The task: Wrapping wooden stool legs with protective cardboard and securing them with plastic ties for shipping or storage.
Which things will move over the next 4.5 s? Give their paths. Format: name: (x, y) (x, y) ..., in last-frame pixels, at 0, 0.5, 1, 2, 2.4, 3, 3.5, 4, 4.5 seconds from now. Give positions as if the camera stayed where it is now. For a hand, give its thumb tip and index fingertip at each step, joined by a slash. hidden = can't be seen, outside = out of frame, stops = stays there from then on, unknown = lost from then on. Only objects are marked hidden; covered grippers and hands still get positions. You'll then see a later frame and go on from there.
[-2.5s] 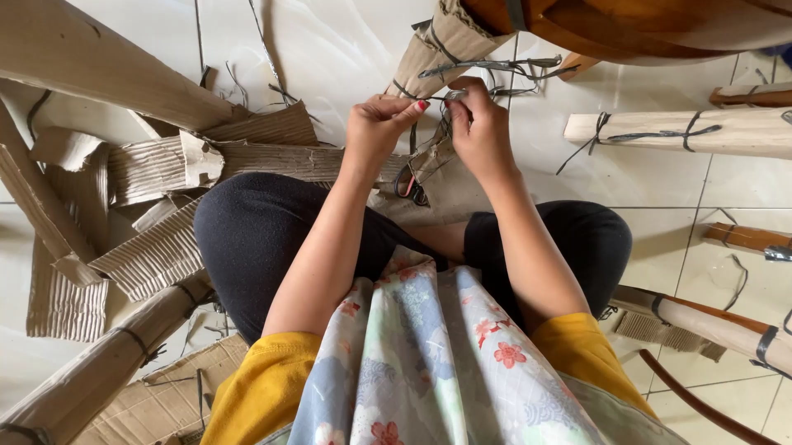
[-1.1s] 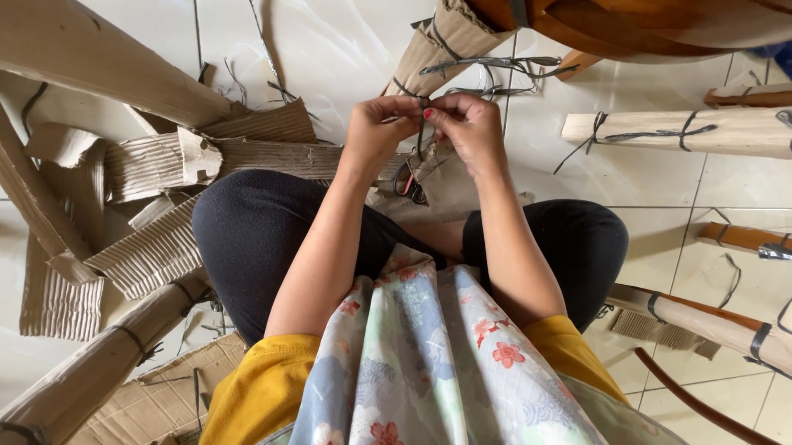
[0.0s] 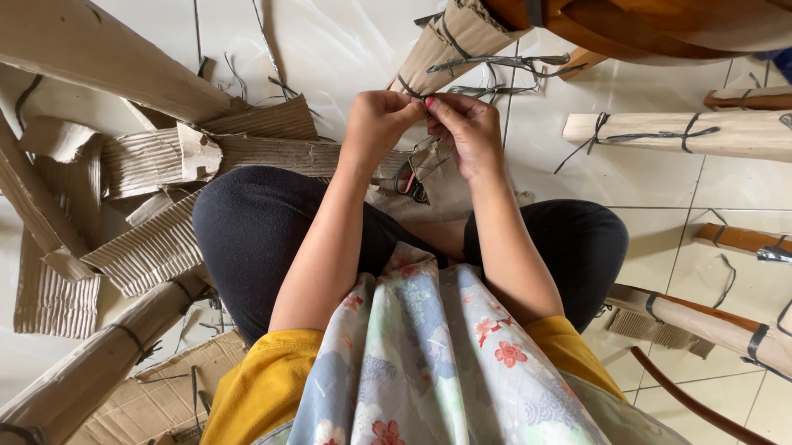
left hand: (425, 109)/(422, 111) (424, 113)/(417, 108) (422, 112)/(427, 101) (409, 107)/(409, 93) (405, 100)/(409, 86) (432, 159)/(419, 151) (434, 154)/(434, 130) (435, 163)/(437, 151) (470, 140)/(472, 127)
right hand: (430, 103)/(434, 100) (437, 106)/(449, 94) (432, 106)/(443, 93) (465, 109)/(452, 93) (434, 84)/(435, 66) (454, 128)/(464, 126) (427, 171)/(432, 183) (471, 120)/(486, 103) (492, 134)/(506, 108)

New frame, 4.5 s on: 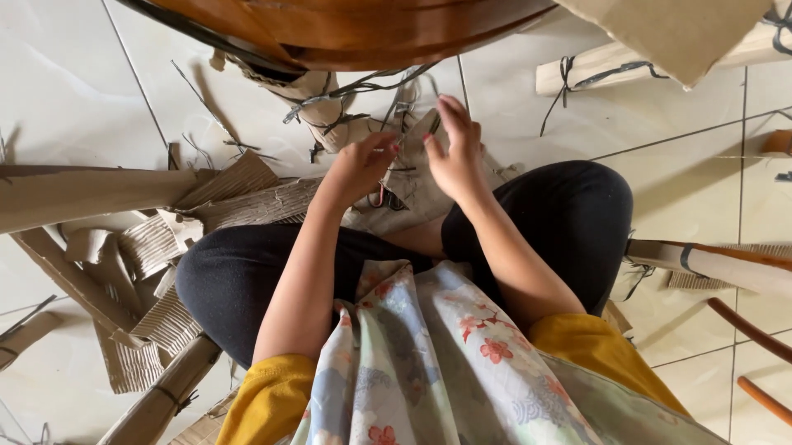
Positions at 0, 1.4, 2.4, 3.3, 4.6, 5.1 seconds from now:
dark plastic tie: hidden (379, 110) (321, 108) (326, 151) (341, 147) (343, 150)
left hand: (393, 153)/(397, 137) (286, 170)/(284, 156) (284, 124)/(287, 113) (307, 186)/(312, 184) (370, 191)/(373, 191) (342, 156)/(341, 157)
right hand: (427, 133)/(432, 102) (408, 130)/(394, 134) (351, 101)/(359, 114) (348, 144)/(357, 135) (335, 153)/(355, 164) (349, 166)/(362, 176)

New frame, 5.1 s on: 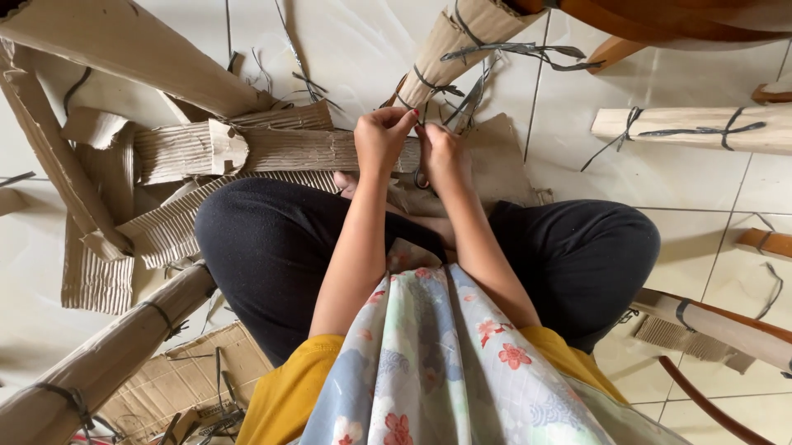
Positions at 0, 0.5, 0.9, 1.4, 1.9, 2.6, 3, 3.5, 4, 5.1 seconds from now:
dark plastic tie: (415, 111) (428, 126) (422, 122) (407, 108) (414, 112) (411, 117) (401, 118) (396, 111) (406, 103) (413, 103)
left hand: (413, 117)/(409, 117) (422, 119)/(418, 116) (420, 122)/(414, 117) (415, 128)/(416, 119) (418, 130)/(420, 123) (396, 116)/(406, 128) (383, 99)/(397, 112) (376, 99)/(390, 93) (365, 97)/(376, 104) (403, 106)/(406, 110)
right hand: (416, 129)/(422, 144) (418, 160)/(409, 153) (427, 126)/(426, 120) (411, 118)/(412, 106) (426, 112)/(438, 102) (414, 119)/(420, 114) (413, 136)/(404, 135) (411, 137)/(404, 137) (438, 123)/(429, 121) (439, 121)/(430, 124)

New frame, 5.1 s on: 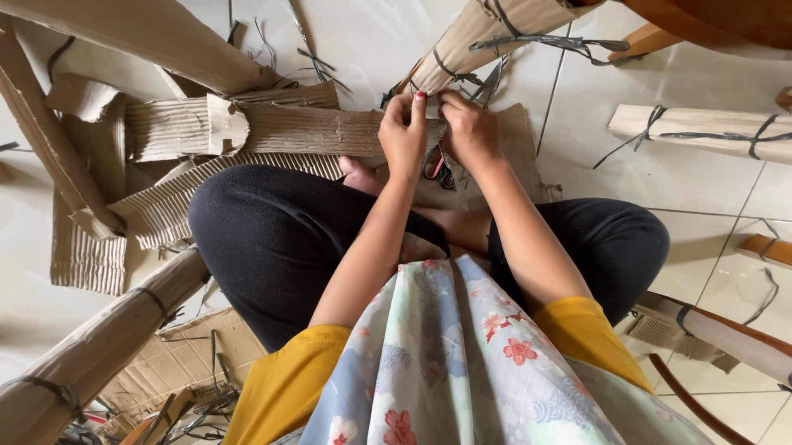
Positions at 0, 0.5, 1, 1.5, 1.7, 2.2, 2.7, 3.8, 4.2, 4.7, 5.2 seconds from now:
dark plastic tie: (428, 95) (436, 97) (431, 104) (436, 110) (429, 102) (429, 103) (431, 100) (430, 96) stops
right hand: (454, 115)/(444, 118) (464, 118)/(454, 114) (437, 149)/(432, 148) (445, 103)/(444, 103) (436, 106)/(430, 111) (434, 110)/(437, 106) (445, 106)/(438, 95) (440, 103)/(445, 95) (435, 109)/(437, 98) (446, 106)/(447, 96) (447, 88)/(438, 92)

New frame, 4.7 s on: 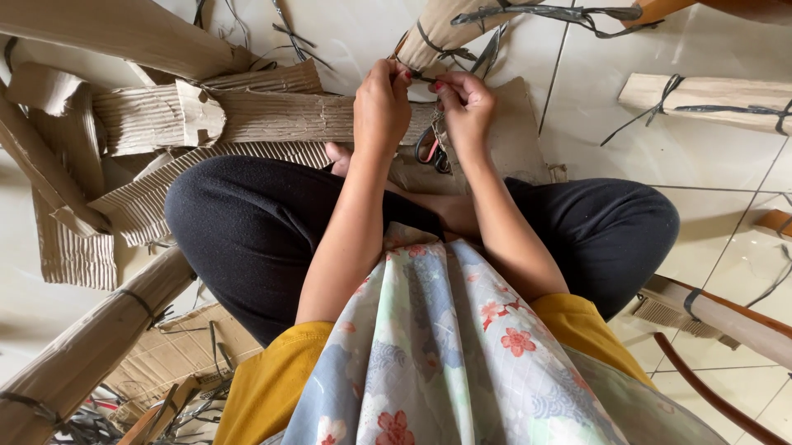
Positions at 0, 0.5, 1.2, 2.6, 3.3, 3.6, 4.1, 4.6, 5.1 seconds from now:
dark plastic tie: (421, 77) (419, 73) (445, 90) stops
scissors with black and red handles: (434, 140) (434, 140) (434, 140) (589, 131) (575, 187) stops
long corrugated cardboard strip with folded end: (297, 119) (297, 119) (297, 119) (297, 119) (297, 119) (342, 104) (400, 151) (441, 127) (518, 88)
left hand: (402, 78)/(402, 78) (401, 77)/(409, 85) (428, 116)/(418, 97) (452, 177)/(440, 187) (457, 198)/(444, 192) (457, 202)/(445, 189) (483, 168)/(421, 105) (473, 184)/(454, 156) (449, 186)/(458, 165)
right hand: (439, 88)/(439, 78) (440, 68)/(431, 72) (492, 96)/(495, 93) (572, 88)/(554, 97) (432, 144)/(432, 130) (430, 131)/(423, 125) (490, 167)/(491, 153) (518, 149)/(520, 144) (583, 123)/(585, 115)

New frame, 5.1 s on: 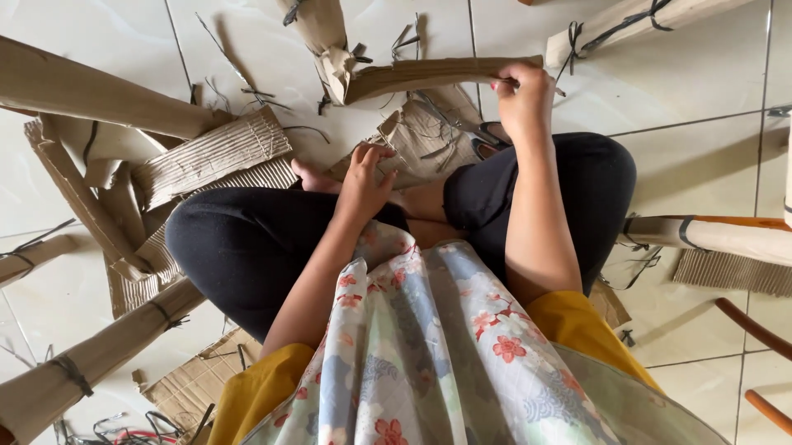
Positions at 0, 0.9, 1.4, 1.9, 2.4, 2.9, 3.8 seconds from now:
long corrugated cardboard strip with folded end: (433, 73) (423, 56) (459, 95) (459, 95) hidden hidden hidden
left hand: (391, 176)/(391, 154) (382, 158)/(377, 136) (373, 201)/(384, 189) (364, 275)/(377, 271) (359, 387)/(371, 383) outside outside
right hand: (502, 85)/(499, 77) (473, 93)/(476, 89) (397, 192)/(386, 190) (374, 258)/(374, 258) (370, 387)/(368, 386) outside outside

